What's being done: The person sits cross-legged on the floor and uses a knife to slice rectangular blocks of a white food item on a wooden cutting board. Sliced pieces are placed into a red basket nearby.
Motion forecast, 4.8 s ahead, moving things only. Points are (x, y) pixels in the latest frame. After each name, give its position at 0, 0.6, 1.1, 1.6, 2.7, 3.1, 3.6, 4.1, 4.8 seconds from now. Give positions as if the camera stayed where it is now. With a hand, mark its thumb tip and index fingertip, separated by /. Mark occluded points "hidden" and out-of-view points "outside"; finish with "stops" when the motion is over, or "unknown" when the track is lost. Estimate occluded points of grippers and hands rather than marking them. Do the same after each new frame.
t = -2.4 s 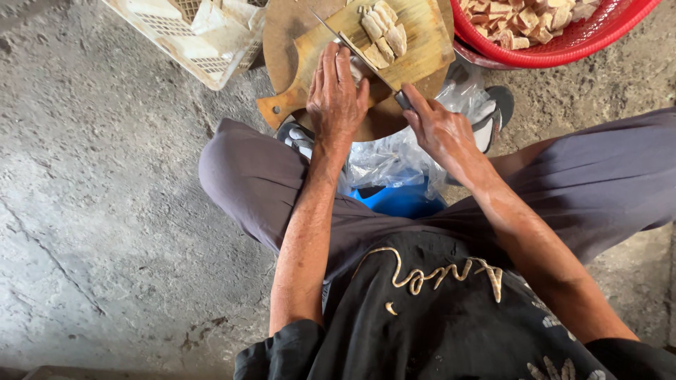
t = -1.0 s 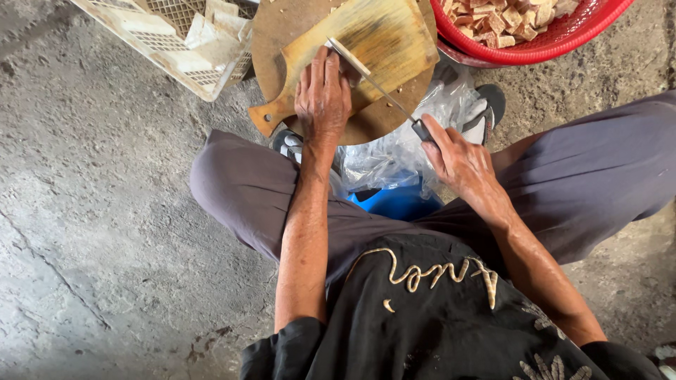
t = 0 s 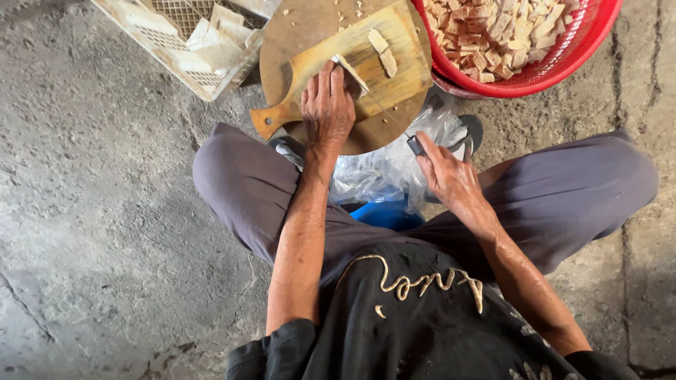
knife with black handle: (389, 112) (396, 101) (370, 93) (387, 104) (383, 113) (363, 93) (383, 111) (356, 84) (376, 111)
right hand: (420, 158)/(421, 130) (421, 146)/(424, 118) (398, 135)/(399, 107) (421, 153)/(422, 127) (416, 160)/(417, 132) (395, 134)/(395, 107) (423, 160)/(423, 135) (391, 129)/(390, 103) (417, 161)/(416, 137)

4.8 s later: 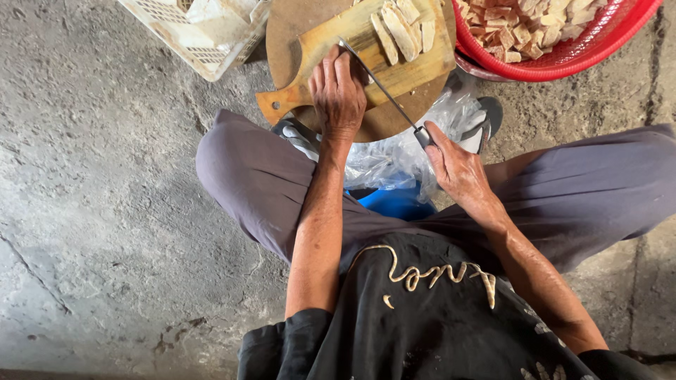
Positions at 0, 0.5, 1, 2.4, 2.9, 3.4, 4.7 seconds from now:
knife with black handle: (389, 96) (367, 71) (395, 96) (397, 89) (442, 71) (435, 64) (432, 53)
white rectangular food block: (353, 63) (350, 65) (353, 62) (348, 49) hidden hidden hidden
left hand: (347, 71)/(345, 52) (354, 69)/(347, 53) (352, 63)/(345, 54) (344, 63)/(340, 48) (345, 69)/(342, 65) (360, 74)/(353, 71) outside
right hand: (430, 150)/(430, 124) (402, 119)/(404, 91) (436, 152)/(437, 128) (438, 149)/(441, 122) (463, 131)/(470, 104) (451, 128)/(464, 102) (447, 121)/(458, 93)

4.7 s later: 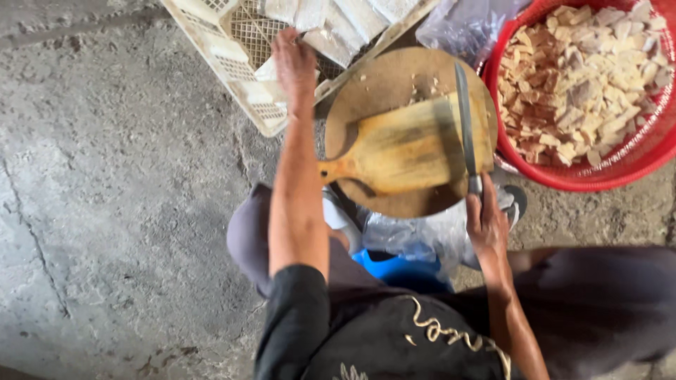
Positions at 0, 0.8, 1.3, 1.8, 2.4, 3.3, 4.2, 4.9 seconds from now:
knife with black handle: (468, 135) (481, 123) (475, 127) (454, 132) (415, 137) (423, 146) (459, 143) (436, 145)
white rectangular food block: (275, 70) (304, 81) (307, 82) (398, 124) (398, 106) (400, 110) (396, 113) (397, 120)
left hand: (300, 48)/(303, 42) (290, 79)/(285, 64) (290, 85)/(289, 56) (387, 111)/(389, 79) (378, 112)/(375, 88) (382, 113)/(378, 88) (380, 131)/(414, 97) (394, 138)/(407, 103)
right hand: (473, 197)/(487, 174) (490, 186)/(497, 164) (481, 194)/(494, 172) (459, 188)/(475, 166) (436, 186)/(446, 160) (446, 199)/(454, 173) (470, 200)/(477, 179) (449, 207)/(461, 182)

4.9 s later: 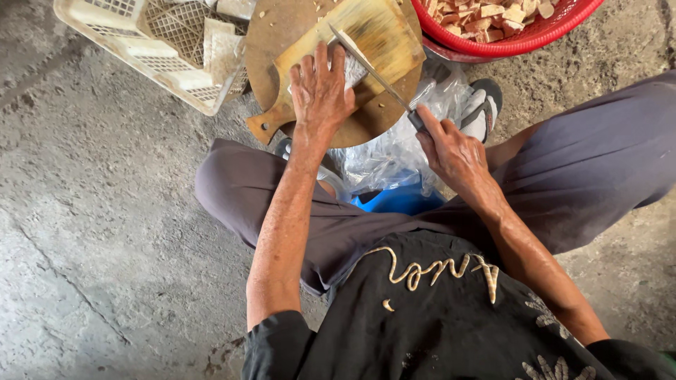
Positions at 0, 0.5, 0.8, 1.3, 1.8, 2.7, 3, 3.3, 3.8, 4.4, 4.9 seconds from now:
knife with black handle: (380, 79) (361, 54) (390, 68) (363, 59) (369, 65) (400, 72) (399, 74) (393, 74) (371, 45) (396, 77) (389, 69)
white rectangular food block: (340, 70) (334, 71) (334, 68) (334, 69) (334, 70) (336, 62) (341, 53) stops
left hand: (343, 90)/(337, 48) (346, 90)/(335, 44) (344, 91)/(334, 45) (345, 92)/(335, 46) (345, 90)/(334, 44) (341, 81)/(337, 35) (348, 76)/(339, 24) (350, 71)/(342, 29) stops
right hand: (420, 139)/(421, 107) (397, 110)/(399, 76) (419, 121)/(422, 90) (399, 113)/(399, 80) (408, 119)/(411, 88) (435, 125)/(438, 97) (433, 125)/(435, 99) (433, 131)/(435, 101) (405, 97)/(406, 65) (431, 129)/(434, 99) (425, 122)/(427, 93)

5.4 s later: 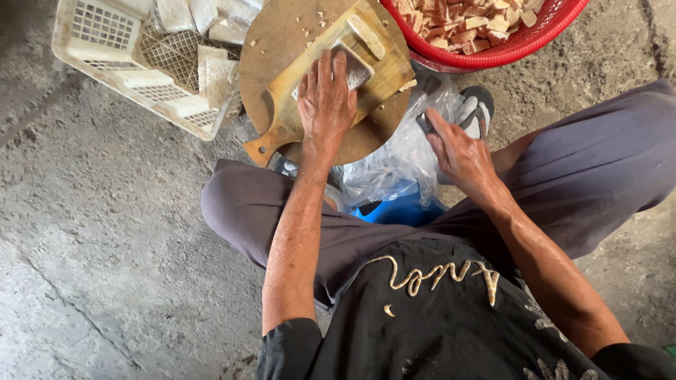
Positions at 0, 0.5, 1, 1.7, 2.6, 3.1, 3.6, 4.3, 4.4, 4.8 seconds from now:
knife with black handle: (391, 87) (360, 63) (385, 89) (387, 85) (387, 92) (362, 76) (383, 83) (366, 77) (380, 89) (385, 99)
left hand: (351, 91)/(339, 53) (351, 90)/(338, 52) (347, 90)/(336, 57) (352, 91)/(337, 55) (352, 91)/(334, 57) (352, 93)/(335, 59) (349, 99)/(333, 62) (348, 94)/(335, 60) (348, 96)/(335, 59) (344, 97)/(334, 65)
right hand: (430, 138)/(430, 109) (398, 111)/(398, 80) (424, 138)/(423, 108) (428, 134)/(429, 105) (427, 137)/(427, 108) (399, 119)/(397, 90) (419, 132)/(421, 102) (403, 126)/(404, 94) (415, 134)/(416, 102) (425, 146)/(424, 116)

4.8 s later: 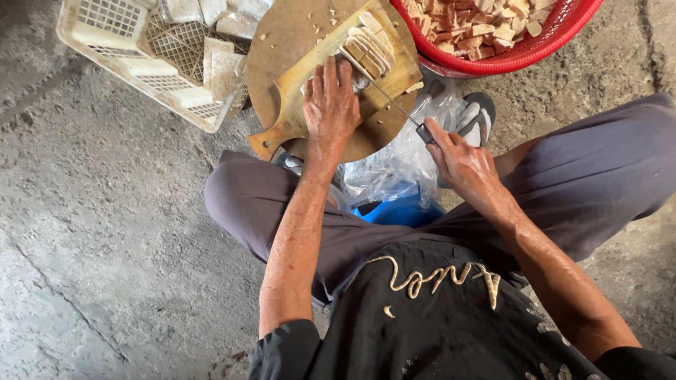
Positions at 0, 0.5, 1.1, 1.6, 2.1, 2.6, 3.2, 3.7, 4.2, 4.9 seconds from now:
knife with black handle: (391, 99) (386, 94) (373, 85) (389, 93) (364, 78) (387, 94) (382, 79) (397, 86) (391, 92) (400, 97)
white rectangular food block: (340, 78) (337, 78) (337, 82) (338, 79) (336, 82) (335, 81) (337, 82) (345, 79) (351, 82) (354, 79)
left hand: (349, 95)/(341, 63) (351, 95)/(341, 61) (349, 92)/(340, 63) (354, 95)/(341, 64) (351, 94)/(339, 64) (353, 95)/(339, 67) (354, 96)/(338, 65) (351, 100)/(346, 61) (365, 99)/(349, 59) (363, 101)/(351, 63)
right hand: (428, 147)/(428, 117) (423, 142)/(423, 112) (407, 130)/(407, 100) (428, 140)/(429, 111) (400, 123)/(400, 94) (425, 140)/(425, 112) (423, 122)/(422, 98) (430, 143)/(439, 110) (422, 142)/(429, 112) (438, 151)/(441, 119)

